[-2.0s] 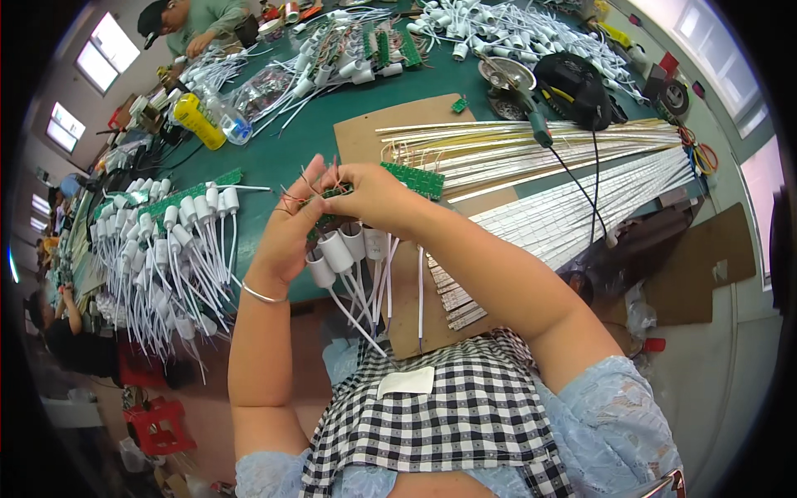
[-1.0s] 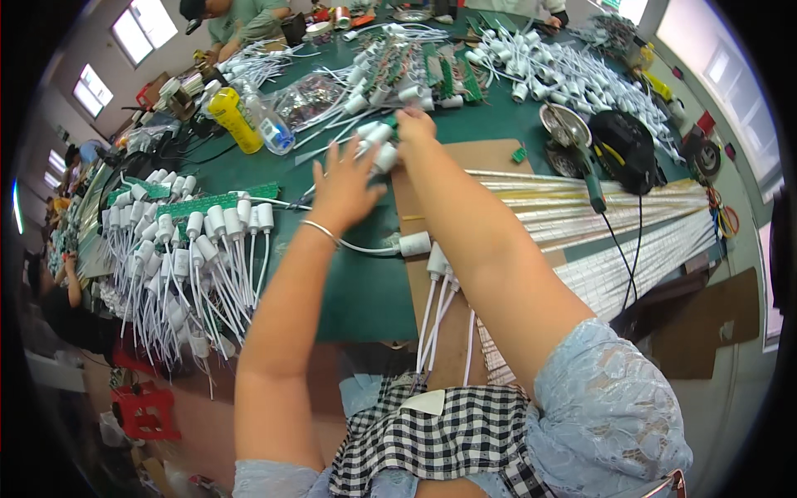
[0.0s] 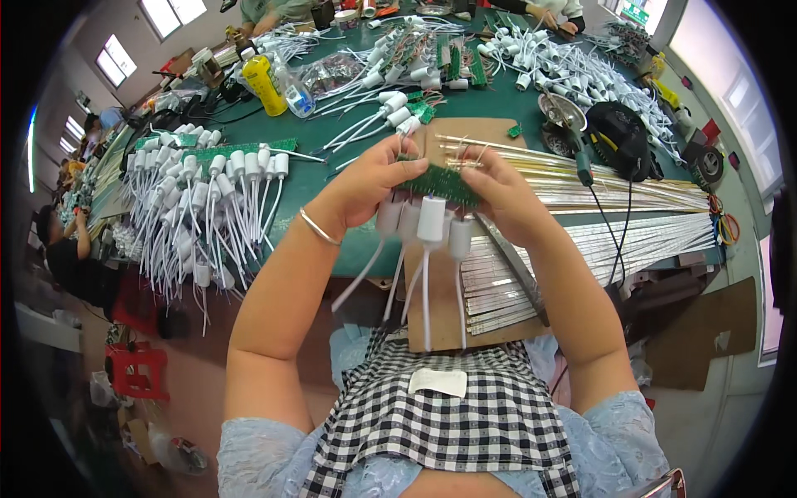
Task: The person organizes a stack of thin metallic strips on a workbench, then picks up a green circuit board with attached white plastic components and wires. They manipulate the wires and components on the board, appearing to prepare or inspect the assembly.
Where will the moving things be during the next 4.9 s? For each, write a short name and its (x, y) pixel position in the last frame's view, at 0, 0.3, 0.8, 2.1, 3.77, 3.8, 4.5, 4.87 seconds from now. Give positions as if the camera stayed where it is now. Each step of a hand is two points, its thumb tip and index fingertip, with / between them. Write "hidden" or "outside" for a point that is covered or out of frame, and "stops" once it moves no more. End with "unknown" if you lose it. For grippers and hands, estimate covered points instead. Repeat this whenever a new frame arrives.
short green circuit board with white sockets: (431, 199) (420, 211) (422, 204) (421, 196) (417, 94) stops
long green circuit board with white sockets: (234, 158) (234, 158) (234, 158) (234, 158) (234, 158) (234, 158) (218, 153) (186, 102)
left hand: (423, 162)/(422, 162) (413, 177)/(421, 175) (423, 184)/(425, 175) (416, 150)/(433, 151) (224, 172)/(215, 157) (216, 180)/(206, 165) (231, 211)/(219, 194) (237, 215)/(219, 196)
right hand: (464, 172)/(451, 168) (439, 192)/(427, 181) (430, 186)/(433, 181) (421, 172)/(416, 165) (423, 69)/(428, 68) (402, 71)/(406, 67) (231, 138)/(237, 135) (204, 47)/(206, 51)

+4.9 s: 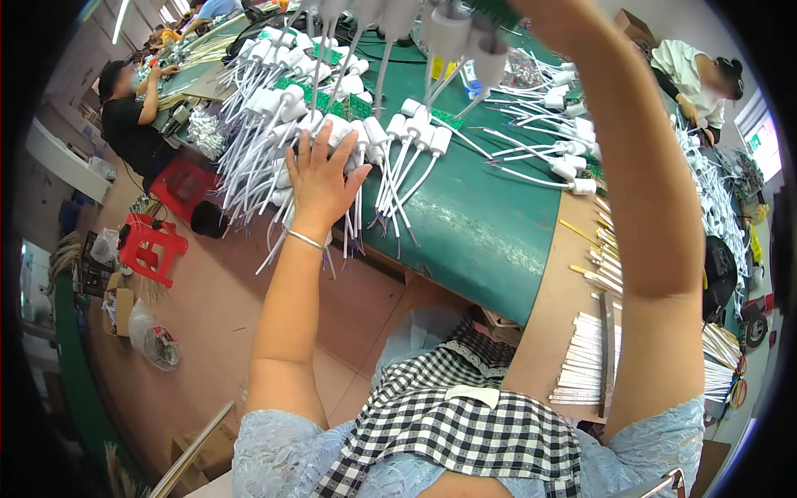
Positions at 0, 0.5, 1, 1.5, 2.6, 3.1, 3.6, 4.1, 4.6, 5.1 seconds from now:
long green circuit board with white sockets: (417, 10) (636, 185) (586, 276) (583, 323) (569, 333) (570, 325) (573, 331) (569, 327) (571, 325) (573, 321)
left hand: (372, 162)/(362, 132) (328, 123)/(402, 113) (547, 227)/(540, 222) (551, 317)/(550, 316) (552, 329)/(565, 326) (548, 330)/(562, 323) (550, 340)/(562, 335) (546, 331)/(558, 329) (541, 333)/(553, 330) (539, 329)/(551, 326)
right hand: outside (714, 226)/(708, 212) (627, 289)/(628, 283) (624, 342)/(566, 294) (582, 373)/(585, 321) (591, 348)/(590, 340) (591, 393)/(597, 359) (599, 345)/(599, 326) (608, 327)/(601, 314) (624, 358)/(618, 353)

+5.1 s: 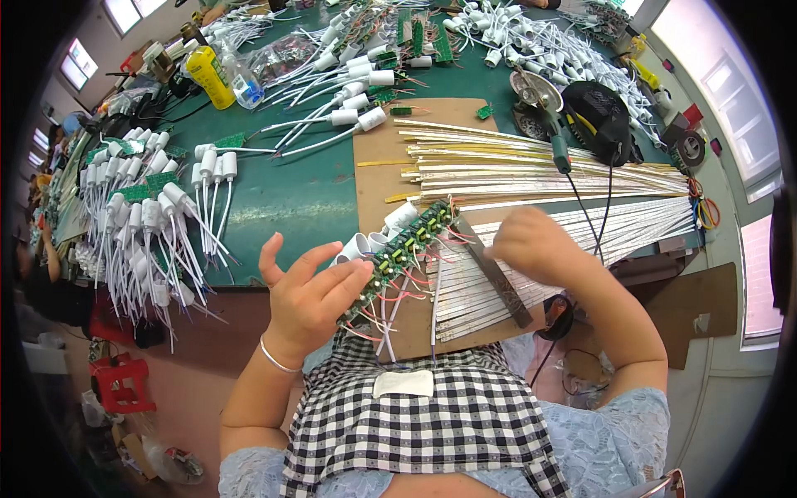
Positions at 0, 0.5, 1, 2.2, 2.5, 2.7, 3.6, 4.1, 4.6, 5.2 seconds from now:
long green circuit board with white sockets: (395, 251) (400, 255) (395, 248) (374, 184) (401, 188) (387, 191) (402, 202) (398, 204) (392, 205) (400, 213)
left hand: (355, 280)/(365, 271) (361, 288)/(368, 279) (353, 275)/(355, 255) (331, 163)/(335, 161) (360, 162)/(361, 162) (360, 169)/(360, 171) (373, 179)/(371, 176) (363, 180)/(362, 177) (360, 184)/(359, 182) (373, 192)/(370, 188)
right hand: (504, 250)/(491, 250) (462, 214)/(437, 213) (481, 234)/(483, 228) (507, 90)/(466, 60) (409, 163)/(413, 148) (447, 140)/(455, 139) (383, 133)/(387, 121) (411, 187)/(408, 168) (440, 179)/(429, 125) (391, 176)/(388, 146)

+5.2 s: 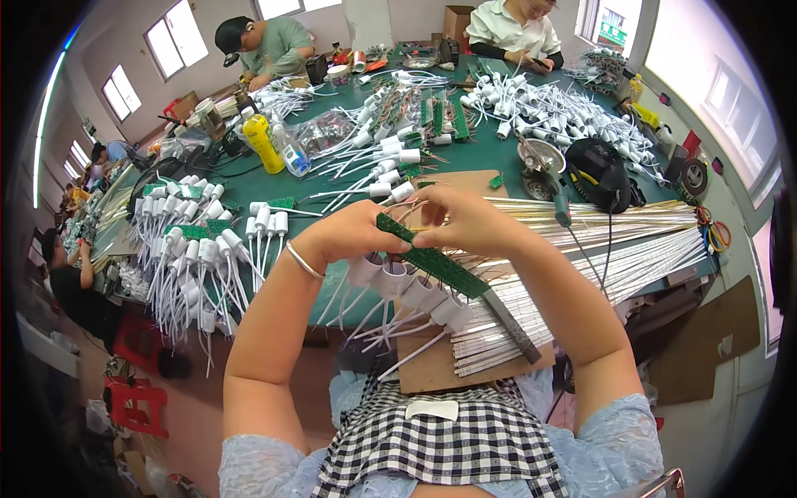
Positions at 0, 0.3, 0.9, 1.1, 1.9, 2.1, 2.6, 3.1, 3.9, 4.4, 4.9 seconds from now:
long green circuit board with white sockets: (423, 266) (423, 266) (421, 267) (418, 270) (414, 277) (409, 273) (417, 281) (419, 281) (417, 283) (425, 293) (424, 291)
left hand: (402, 250)/(400, 248) (402, 250)/(403, 247) (399, 251)/(399, 248) (397, 257)/(396, 254) (386, 261)/(385, 258) (381, 256)/(380, 251) (387, 266)/(391, 256) (385, 273)/(392, 258) (387, 271)/(392, 258) (394, 294)/(401, 278) (392, 287)/(395, 268)
right hand: (415, 237)/(413, 215) (411, 218)/(412, 214) (398, 197)/(403, 190) (431, 186)/(429, 178) (483, 189)/(479, 179) (454, 263)/(446, 225) (442, 268)/(440, 262) (449, 254)/(460, 249) (460, 250)/(459, 246) (424, 273)/(418, 272) (443, 246)/(438, 241)

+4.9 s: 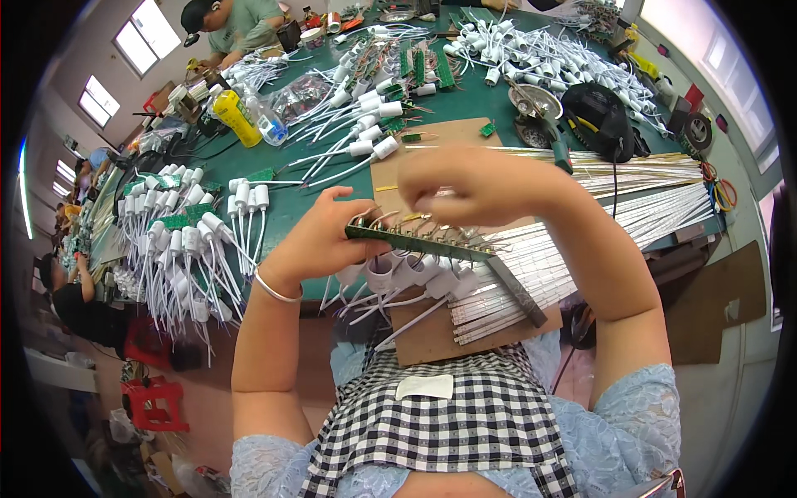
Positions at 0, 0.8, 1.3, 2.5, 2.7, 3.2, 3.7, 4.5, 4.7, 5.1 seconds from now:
long green circuit board with white sockets: (415, 254) (413, 240) (411, 236) (414, 203) (366, 201) (377, 208) (380, 213) (381, 216) (381, 221) (370, 229)
left hand: (380, 253)/(381, 231) (379, 225)/(377, 214) (375, 221)/(372, 208) (394, 191)/(391, 179) (358, 186)/(367, 169) (377, 193)/(377, 176) (376, 193)/(378, 181) (370, 194)/(380, 189) (370, 196)/(377, 187) (327, 168)/(349, 164)
right hand: (429, 204)/(422, 198) (463, 236)/(455, 210) (485, 241)/(481, 220) (444, 187)/(449, 180) (471, 178)/(492, 153) (387, 195)/(392, 190) (379, 203)/(385, 191) (374, 207)/(383, 193) (374, 209)/(374, 193) (340, 212)/(341, 205)

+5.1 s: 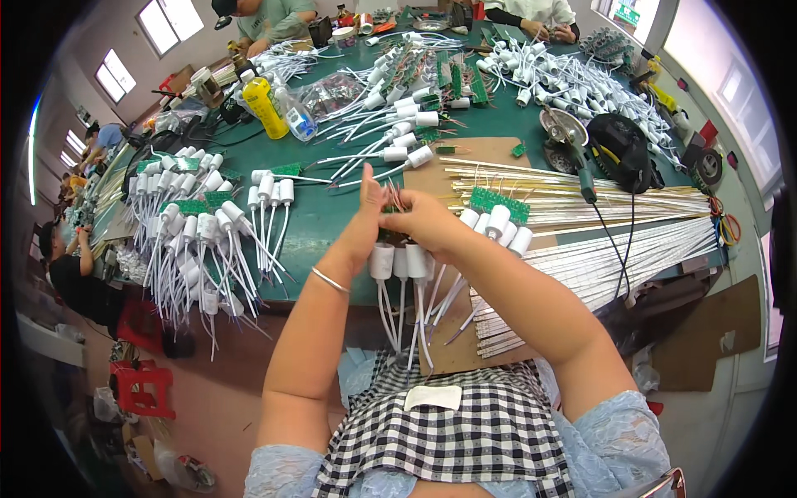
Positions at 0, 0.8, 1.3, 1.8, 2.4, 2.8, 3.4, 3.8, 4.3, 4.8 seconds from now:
long green circuit board with white sockets: (398, 239) (423, 119) stops
green circuit board half with white sockets: (498, 217) (498, 217) (496, 218) (463, 223) (415, 239) (436, 241) (434, 237) (428, 240) (396, 193) (421, 123)
small green circuit board piece with two white sockets: hidden hidden hidden hidden (497, 249) (511, 234) stops
left hand: (364, 173)/(380, 171) (406, 148)/(390, 108) (466, 196)/(456, 189) (451, 203)/(451, 187) (416, 206)/(412, 199) (430, 200)/(444, 196) (437, 202)/(446, 197) (425, 202)/(436, 200) (404, 182)/(361, 120) (416, 139)/(412, 103)
right hand: (372, 219)/(372, 212) (437, 86)/(436, 94) (523, 215)/(529, 223) (463, 201)/(461, 200) (502, 220)/(489, 206) (472, 209)/(477, 182) (429, 220)/(432, 209) (422, 226)/(419, 216) (379, 166)/(382, 163) (439, 89)/(449, 93)

